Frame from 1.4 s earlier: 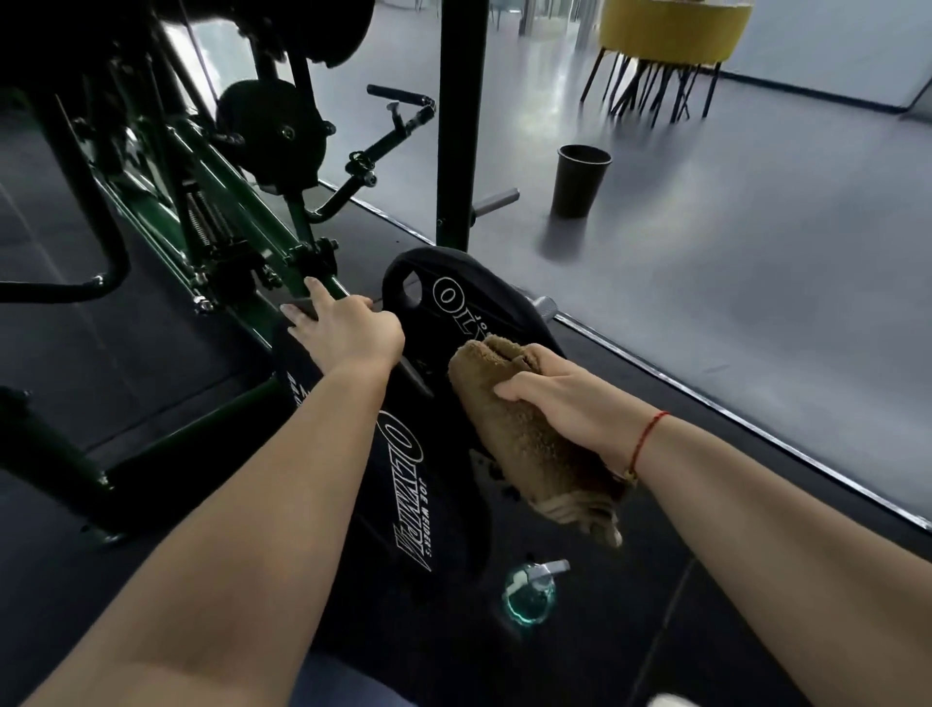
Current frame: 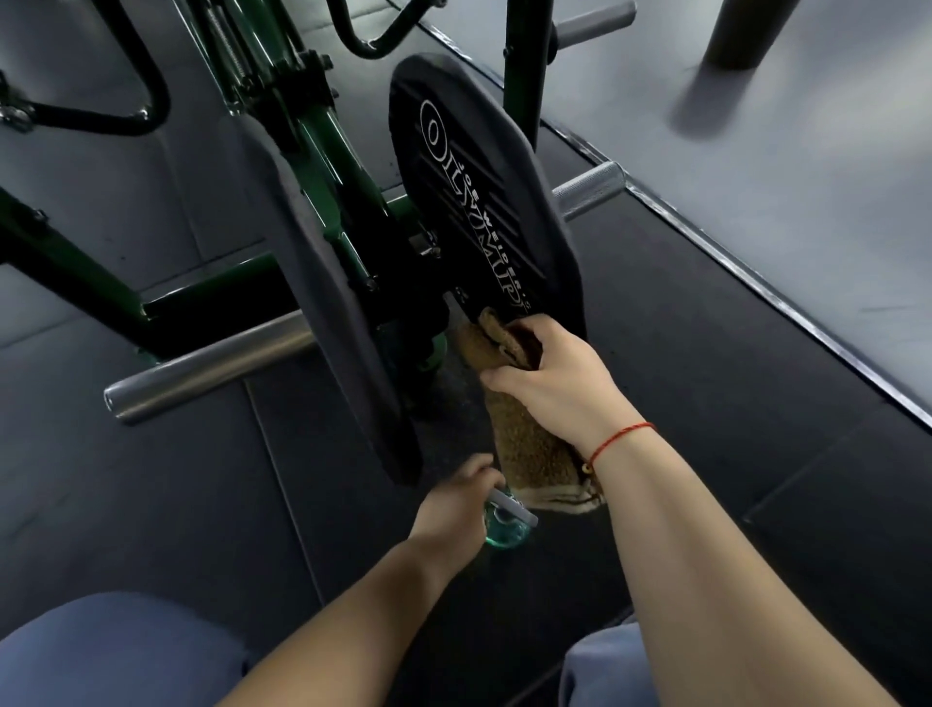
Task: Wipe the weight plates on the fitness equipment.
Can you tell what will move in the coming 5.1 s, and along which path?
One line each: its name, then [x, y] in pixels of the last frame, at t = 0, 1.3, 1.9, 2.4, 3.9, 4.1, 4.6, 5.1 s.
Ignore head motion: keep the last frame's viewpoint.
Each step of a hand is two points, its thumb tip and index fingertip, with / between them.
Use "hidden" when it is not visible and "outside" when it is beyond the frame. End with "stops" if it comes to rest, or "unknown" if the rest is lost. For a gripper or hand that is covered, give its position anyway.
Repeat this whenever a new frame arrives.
brown cleaning cloth: [527, 423] [433, 347] [410, 308] [387, 286] [247, 284] [234, 281] [206, 278] [188, 365]
teal spray bottle: [505, 520] [437, 611] [257, 501] [99, 421] [276, 549] [286, 583] [262, 609] hidden
left hand: [472, 497]/[498, 454] [420, 539]/[417, 541] [287, 396]/[296, 419] [243, 335]/[248, 325] [355, 566]/[368, 511] [353, 600]/[379, 537] [321, 603]/[353, 544] [72, 342]/[180, 300]
right hand: [485, 365]/[508, 318] [409, 307]/[412, 268] [403, 258]/[392, 234] [384, 245]/[377, 227] [219, 264]/[259, 192] [222, 269]/[232, 199] [192, 280]/[195, 205] [130, 313]/[196, 269]

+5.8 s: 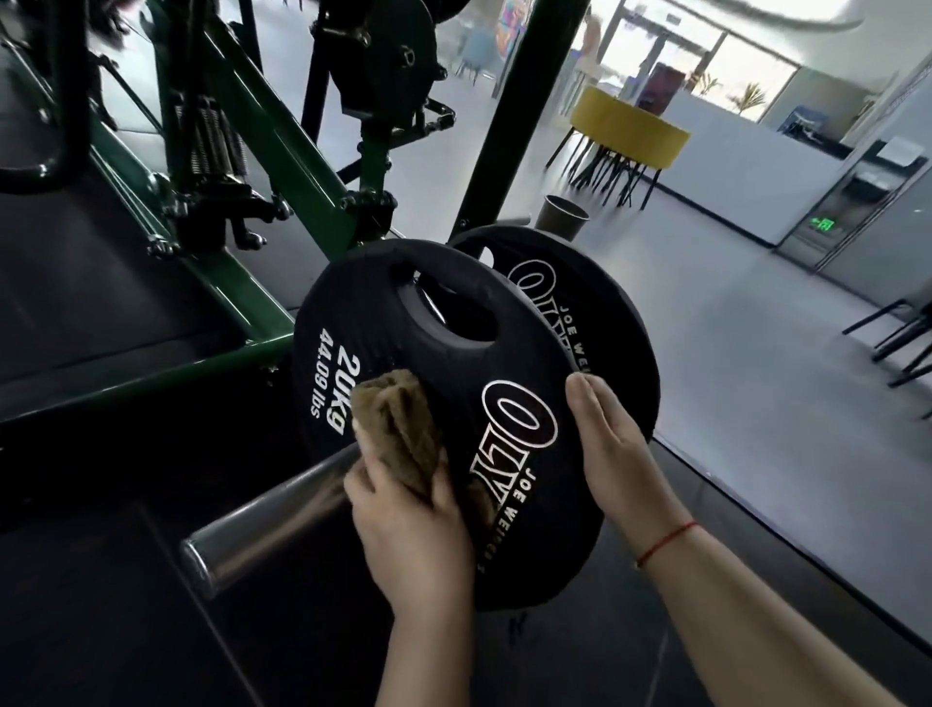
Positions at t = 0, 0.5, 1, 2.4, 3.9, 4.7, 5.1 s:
brown cleaning cloth: [408, 437] [476, 430] [433, 518] [495, 526] [432, 554] [443, 484] [489, 543]
left hand: [440, 454]/[358, 416] [489, 471]/[446, 393] [454, 564]/[401, 500] [521, 552]/[459, 495] [444, 545]/[392, 533] [452, 478]/[424, 466] [507, 547]/[485, 519]
right hand: [563, 375]/[541, 385] [573, 355]/[554, 404] [574, 363]/[538, 375] [608, 355]/[539, 374] [565, 396]/[538, 404] [552, 368]/[564, 423] [552, 365]/[539, 401]

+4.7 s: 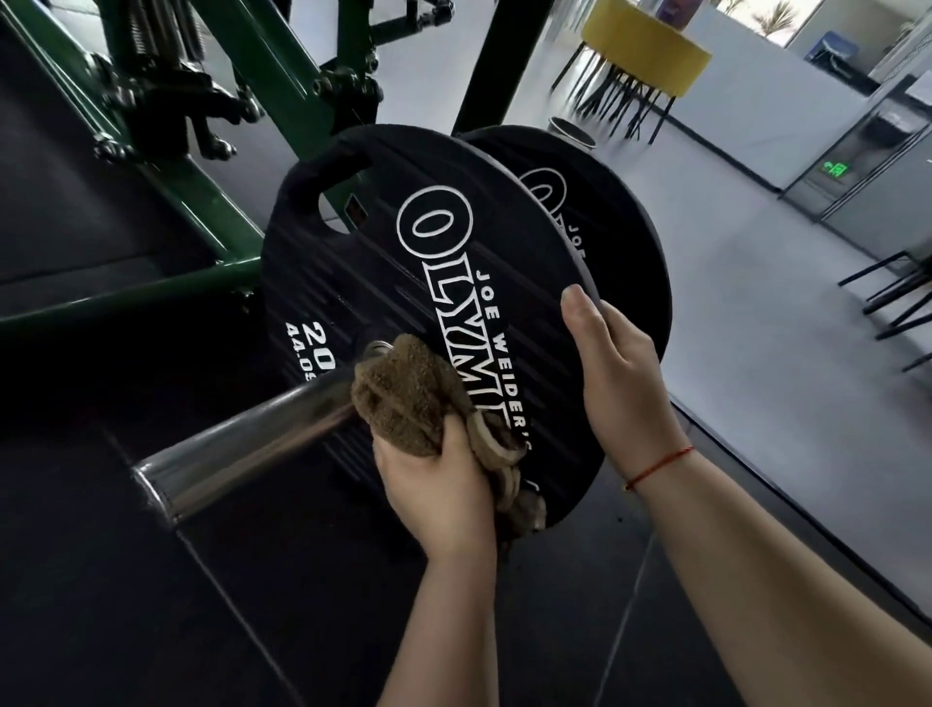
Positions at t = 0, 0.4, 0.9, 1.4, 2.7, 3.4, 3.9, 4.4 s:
brown cleaning cloth: [434, 415] [482, 477] [423, 512] [413, 506] [448, 393] [548, 426] [708, 407] [625, 521]
black 20 kg Olympia weight plate: [415, 338] [419, 344] [419, 344] [421, 356] [423, 341] [423, 342] [450, 357] [450, 357]
left hand: [444, 409]/[414, 396] [502, 481]/[479, 452] [412, 495]/[395, 493] [400, 488]/[374, 490] [467, 398]/[403, 364] [584, 466]/[540, 405] [786, 518]/[681, 377] [419, 426]/[463, 407]
right hand: [565, 286]/[573, 350] [567, 280]/[545, 327] [534, 468]/[567, 383] [579, 333]/[597, 326] [605, 286]/[577, 354] [602, 305]/[565, 339] [735, 384]/[654, 376] [632, 509]/[608, 446]

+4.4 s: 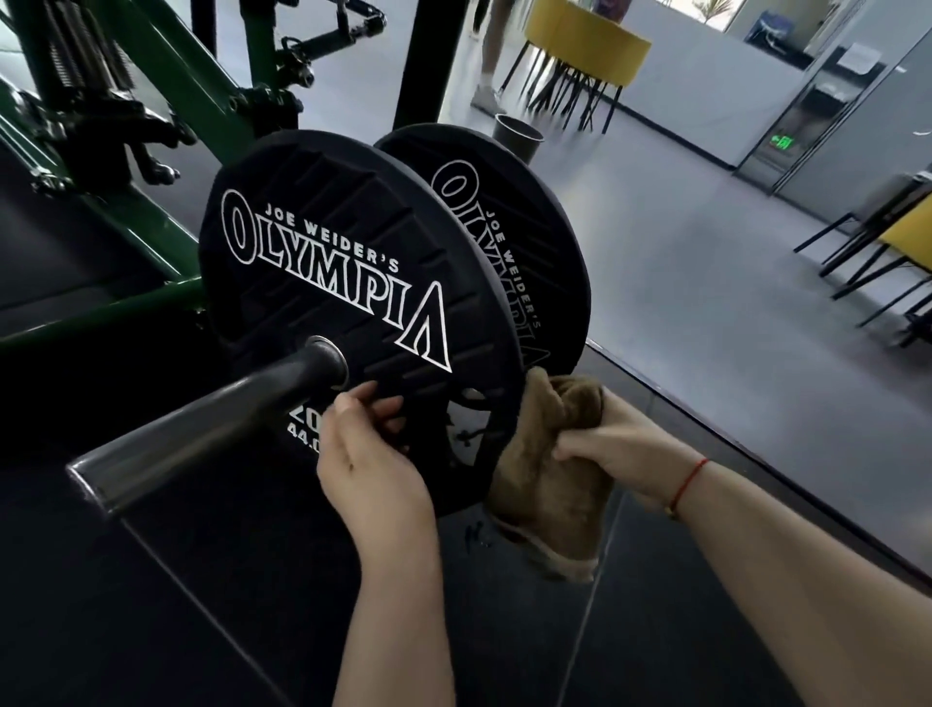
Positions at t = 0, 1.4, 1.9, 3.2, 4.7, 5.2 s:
brown cleaning cloth: [550, 474] [376, 365] [340, 468] [350, 465] hidden hidden
left hand: [339, 402]/[381, 382] [400, 410]/[328, 339] [361, 467]/[340, 459] [375, 469]/[317, 461] unknown
right hand: [551, 459]/[535, 409] [460, 325]/[478, 267] [448, 354]/[483, 266] [486, 313]/[469, 330] [470, 347]/[490, 344] [475, 360]/[498, 357]

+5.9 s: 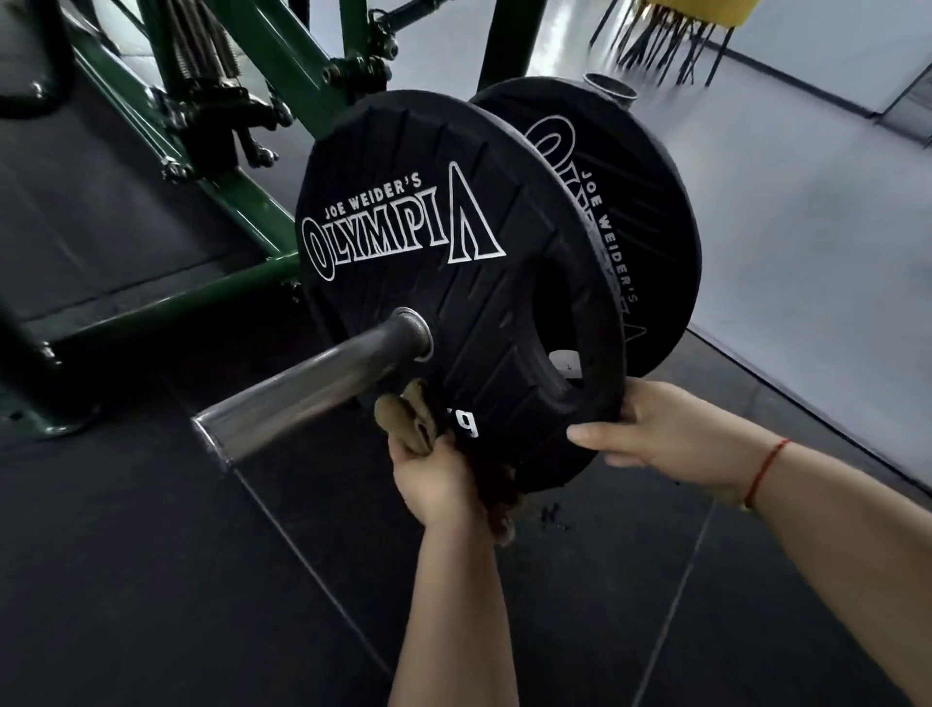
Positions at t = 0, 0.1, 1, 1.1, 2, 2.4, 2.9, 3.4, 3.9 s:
brown cleaning cloth: [419, 429] [417, 400] [368, 443] [371, 437] [440, 386] [387, 436] [407, 434] [418, 402] [337, 328]
black 20 kg Olympia weight plate: [444, 306] [444, 307] [445, 304] [446, 304] [444, 302] [446, 309] [446, 311] [472, 315] [472, 315]
left hand: [441, 437]/[408, 415] [448, 417]/[413, 392] [399, 445]/[366, 429] [402, 439]/[371, 422] [469, 407]/[418, 364] [413, 440]/[389, 430] [409, 407]/[391, 403] [442, 334]/[450, 321] [150, 106]/[304, 252]
right hand: [564, 436]/[553, 394] [561, 430]/[554, 391] [552, 215]/[570, 211] [554, 214]/[557, 182] [559, 224]/[568, 169] [561, 220]/[569, 167] [559, 217]/[565, 159] [454, 279]/[445, 232] [292, 299]/[276, 267]

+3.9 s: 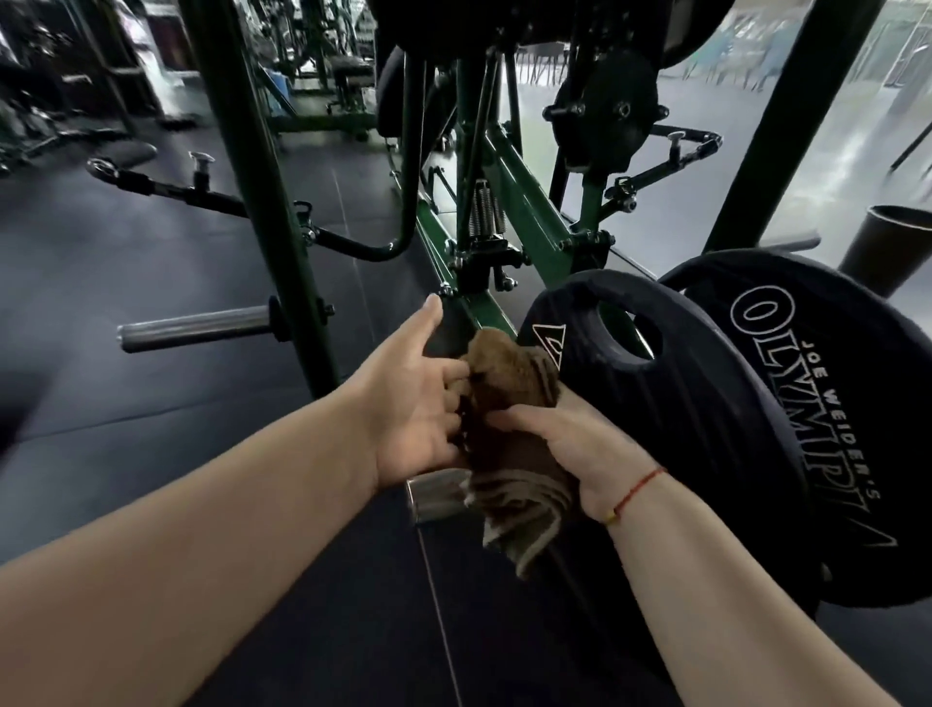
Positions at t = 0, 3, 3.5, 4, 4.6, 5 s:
brown cleaning cloth: [513, 445] hidden hidden [542, 446] [518, 448] [445, 467]
left hand: [442, 301]/[504, 385] [410, 506]/[455, 453] [410, 472]/[437, 434] [401, 459]/[426, 426] [363, 444]/[386, 402] [358, 440]/[382, 390]

